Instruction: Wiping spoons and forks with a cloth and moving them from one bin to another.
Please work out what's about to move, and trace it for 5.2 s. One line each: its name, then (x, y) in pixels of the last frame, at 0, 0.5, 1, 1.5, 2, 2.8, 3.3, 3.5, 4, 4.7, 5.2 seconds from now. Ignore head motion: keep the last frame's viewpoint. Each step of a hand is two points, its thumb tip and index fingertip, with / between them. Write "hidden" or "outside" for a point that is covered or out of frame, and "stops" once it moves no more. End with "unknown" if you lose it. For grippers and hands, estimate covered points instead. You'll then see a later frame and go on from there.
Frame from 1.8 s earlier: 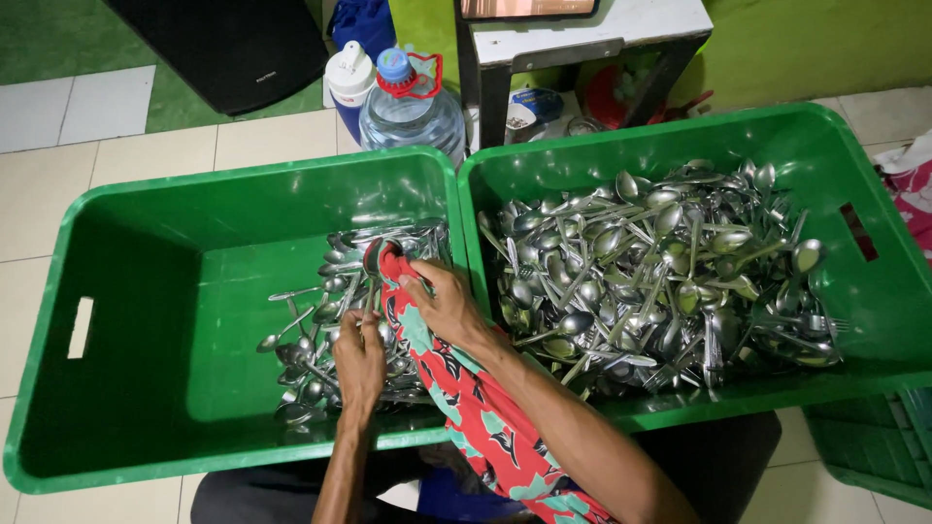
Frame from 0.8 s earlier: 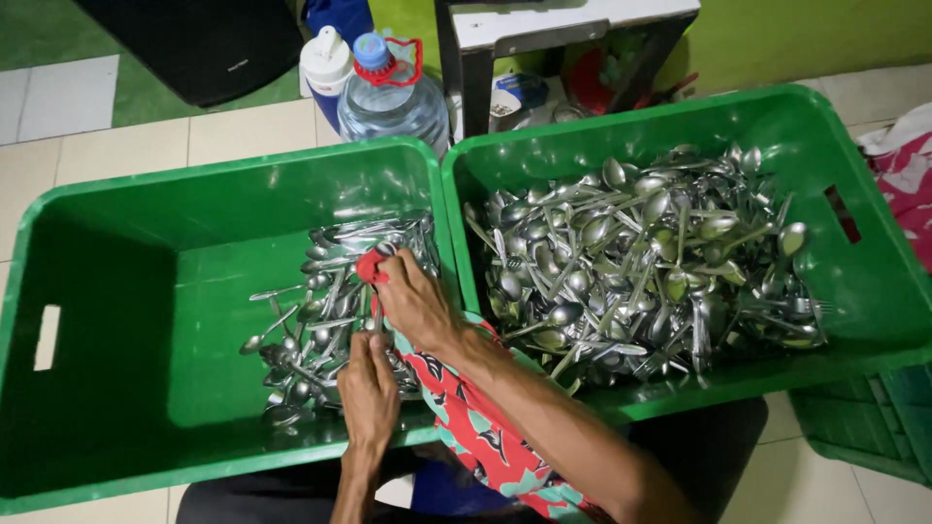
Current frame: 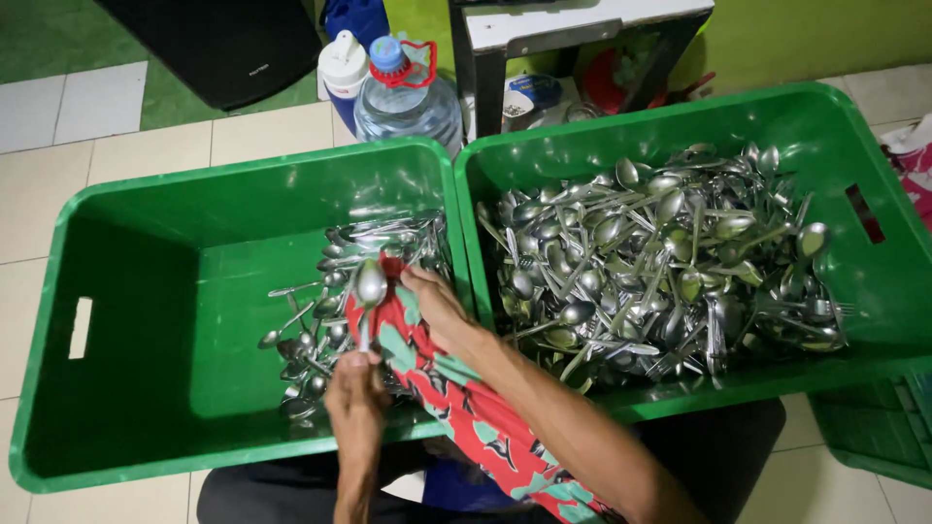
red and mint floral cloth: (454, 400) (458, 397) (457, 401) (471, 410) (475, 429) (481, 422) (474, 410) (472, 422) stops
steel spoon: (367, 311) (402, 327) (343, 325) (392, 334) (325, 337) (385, 244) (387, 239) (345, 284) (315, 290) (372, 294) (373, 329)
left hand: (357, 359)/(379, 364) (379, 372)/(396, 389) (354, 370)/(374, 372) (388, 366)/(405, 381) (301, 371)/(315, 337) (437, 362)/(429, 349) (401, 326)/(358, 299) (370, 291)/(375, 280) (345, 286)/(351, 269) (349, 325)/(363, 332) (339, 339)/(375, 346)
right hand: (407, 274)/(406, 270) (415, 263)/(406, 255) (428, 264)/(423, 264) (385, 281)/(401, 289) (361, 347)/(338, 314) (395, 284)/(415, 293) (398, 286)/(402, 287) (384, 324)/(393, 324) (382, 319)/(393, 331) (367, 318)/(352, 294) (390, 297)/(368, 274)

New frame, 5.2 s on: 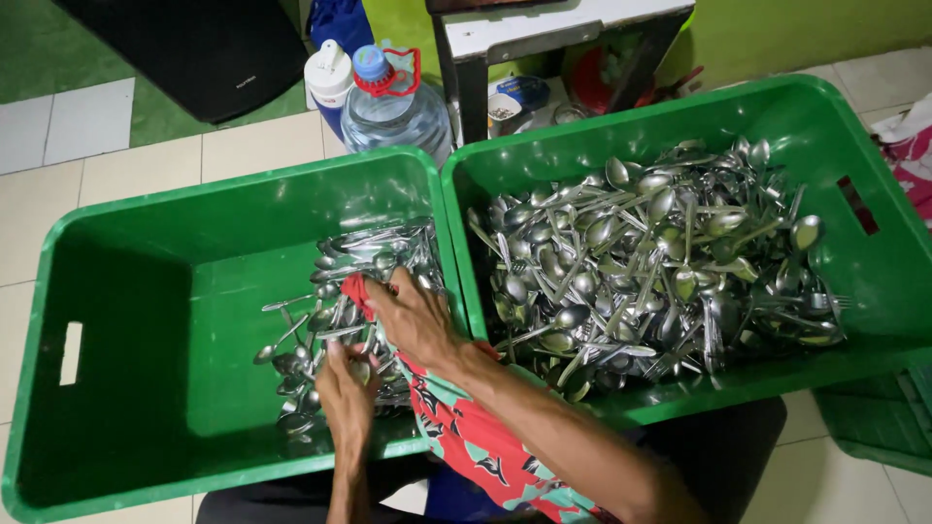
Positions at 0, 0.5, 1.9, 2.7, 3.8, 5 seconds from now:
red and mint floral cloth: (466, 429) (459, 407) (464, 425) (462, 418) (467, 427) (465, 410)
steel spoon: (366, 332) (383, 323) (325, 343) (352, 285) (347, 312) (387, 333)
left hand: (331, 344)/(368, 349) (383, 355)/(374, 344) (327, 366)/(330, 372) (342, 336)/(359, 322) (338, 307)/(360, 287) (381, 358)/(395, 336)
right hand: (382, 300)/(358, 277) (393, 281)/(394, 284) (368, 327)/(350, 316) (378, 312)/(377, 314) (367, 329)/(375, 335) (391, 279)/(377, 276)

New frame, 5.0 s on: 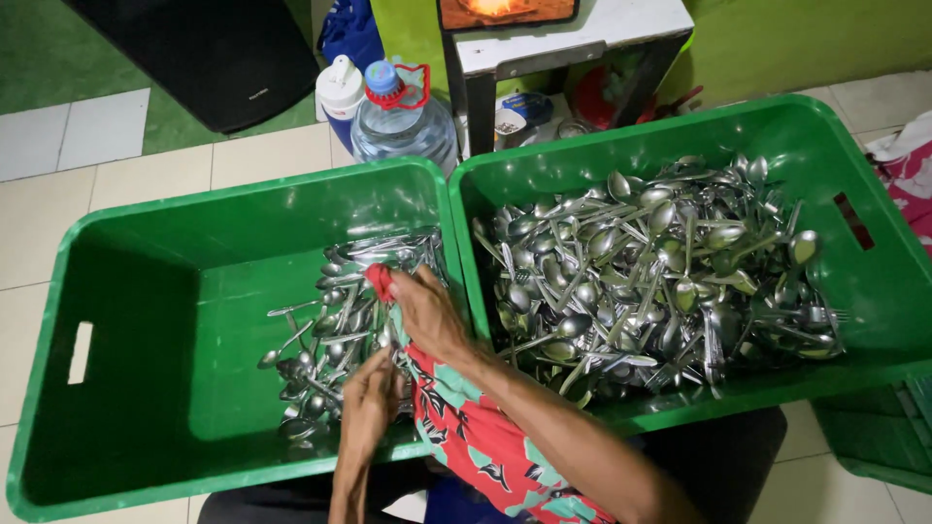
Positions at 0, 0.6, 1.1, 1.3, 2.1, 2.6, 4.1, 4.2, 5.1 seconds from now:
red and mint floral cloth: (466, 419) (469, 439) (461, 418) (460, 418) (468, 421) (468, 436) (463, 421) stops
steel spoon: (390, 342) (376, 335) (379, 332) (396, 345) (391, 345) (403, 374) (400, 314) (362, 295) (356, 310)
left hand: (384, 367)/(398, 345) (375, 351)/(384, 356) (379, 357)/(372, 355) (372, 361)/(379, 347) (391, 371)/(400, 405) (378, 308)/(382, 278) (319, 281)/(295, 264) (331, 270)/(352, 248) (310, 296)/(333, 275)
right hand: (396, 289)/(382, 286) (381, 313)/(387, 307) (386, 310)/(373, 293) (392, 300)/(389, 296) (392, 305)/(390, 296) (393, 311)/(402, 293) (407, 300)/(399, 307) (387, 314)/(381, 288) (374, 339)/(354, 320)

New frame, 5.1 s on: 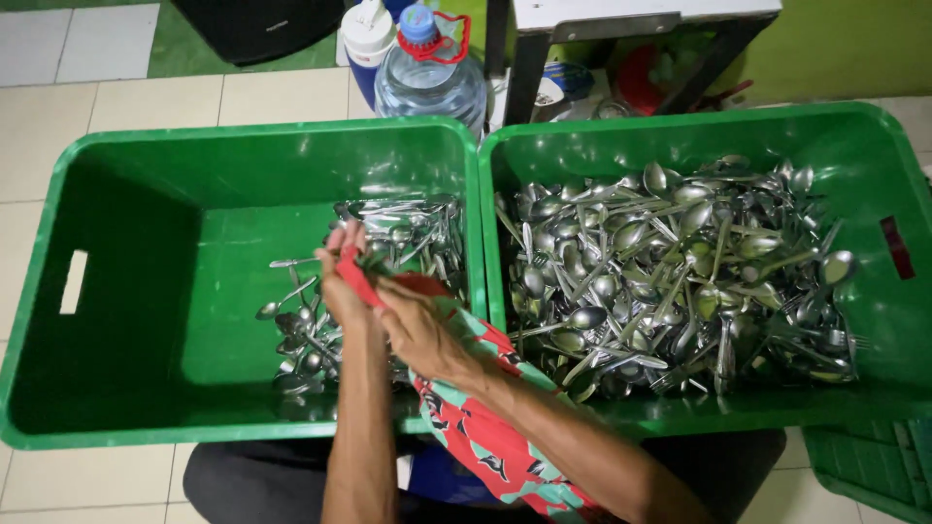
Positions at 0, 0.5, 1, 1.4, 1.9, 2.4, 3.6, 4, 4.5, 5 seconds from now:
red and mint floral cloth: (469, 410) (481, 425) (462, 412) (466, 410) (466, 407) (475, 422) (473, 433) (461, 411) (466, 421) (474, 424)
steel spoon: (364, 274) (325, 290) (367, 263) (392, 275) (409, 304) (403, 278) (349, 290) (348, 270) (324, 288) (314, 326)
left hand: (316, 253)/(342, 233) (267, 253)/(286, 256) (358, 240)/(376, 247) (400, 279)/(409, 254) (400, 313)/(416, 324) (416, 296)/(421, 297) (323, 234)/(324, 237) (304, 236)/(338, 259) (276, 235)/(306, 251) (278, 254)/(304, 237)
right hand: (383, 308)/(364, 285) (379, 338)/(378, 313) (417, 273)/(414, 275) (410, 270)/(410, 258) (426, 268)/(424, 243) (401, 282)/(413, 262) (383, 323)/(388, 311) (400, 289)/(391, 281) (371, 331)/(375, 342) (387, 333)/(390, 331)

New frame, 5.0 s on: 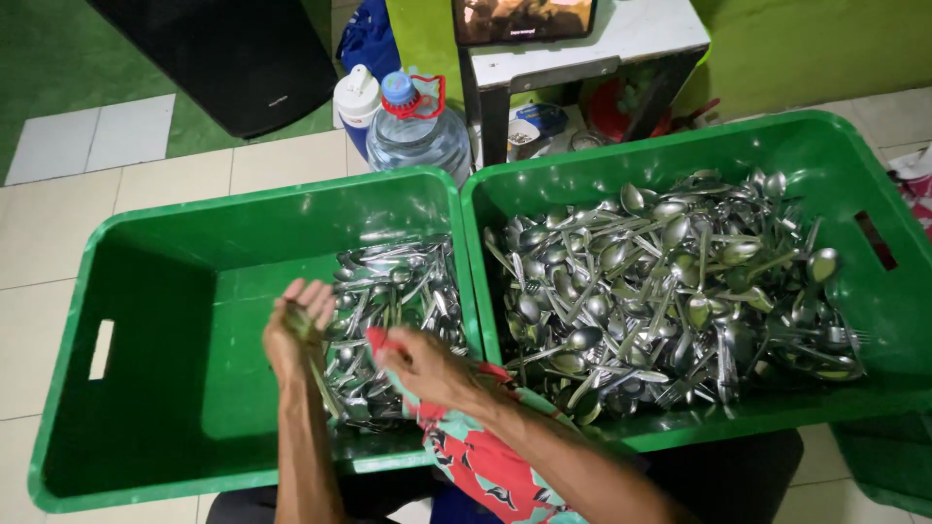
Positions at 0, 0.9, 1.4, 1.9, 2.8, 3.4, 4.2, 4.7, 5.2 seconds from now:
red and mint floral cloth: (473, 444) (468, 444) (476, 446) (474, 437) (447, 369) (461, 390) (472, 393) (484, 402) (494, 370)
steel spoon: (315, 364) (370, 344) (426, 290) hidden hidden hidden hidden hidden hidden
steel spoon: hidden hidden hidden hidden hidden hidden (358, 315) (359, 307) (376, 294)
left hand: (277, 298)/(300, 281) (311, 288)/(339, 285) (309, 269)/(326, 249) (401, 350)/(390, 333) (296, 311)/(293, 302) (335, 336)/(329, 339) (365, 339)/(362, 343) (363, 339)/(340, 327) (370, 329)/(378, 324)
right hand: (383, 363)/(386, 361) (367, 364)/(375, 351) (384, 375)/(382, 370) (406, 328)/(396, 304) (428, 252)/(444, 258) (439, 266)/(447, 289) (429, 274)/(442, 295) (458, 318)/(459, 331) (435, 235)/(461, 227)

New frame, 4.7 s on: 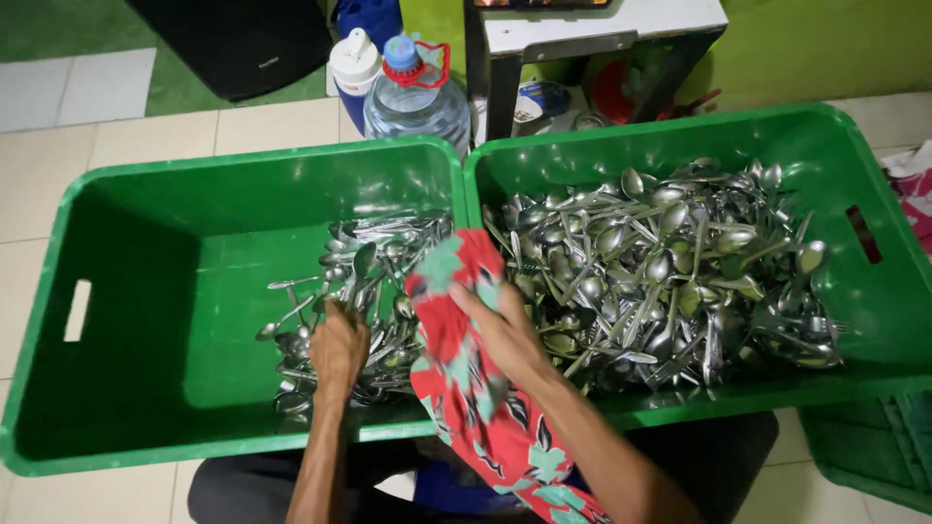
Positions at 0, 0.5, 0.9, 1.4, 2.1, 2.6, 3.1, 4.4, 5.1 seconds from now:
red and mint floral cloth: (481, 378) (491, 347) (488, 370) (490, 379) (488, 381) (490, 385) (478, 372) (480, 377) (487, 393)
steel spoon: (355, 287) (373, 273) (373, 266) (378, 276) (380, 283) (377, 276) (365, 274) (389, 279) (374, 273)
left hand: (359, 318)/(336, 306) (367, 307)/(375, 303) (367, 295)/(375, 301) (375, 299)/(383, 307) (373, 300)/(384, 309) (366, 301)/(383, 305) (354, 299)/(374, 306) (386, 306)/(384, 302) (374, 303)/(384, 320)
right hand: (458, 295)/(457, 308) (438, 211)/(464, 206) (393, 269)/(385, 242) (393, 260)/(388, 243) (411, 246)/(404, 221) (384, 267)/(378, 245) (419, 220)/(419, 198) (397, 248)/(410, 235) (380, 269)/(376, 257)

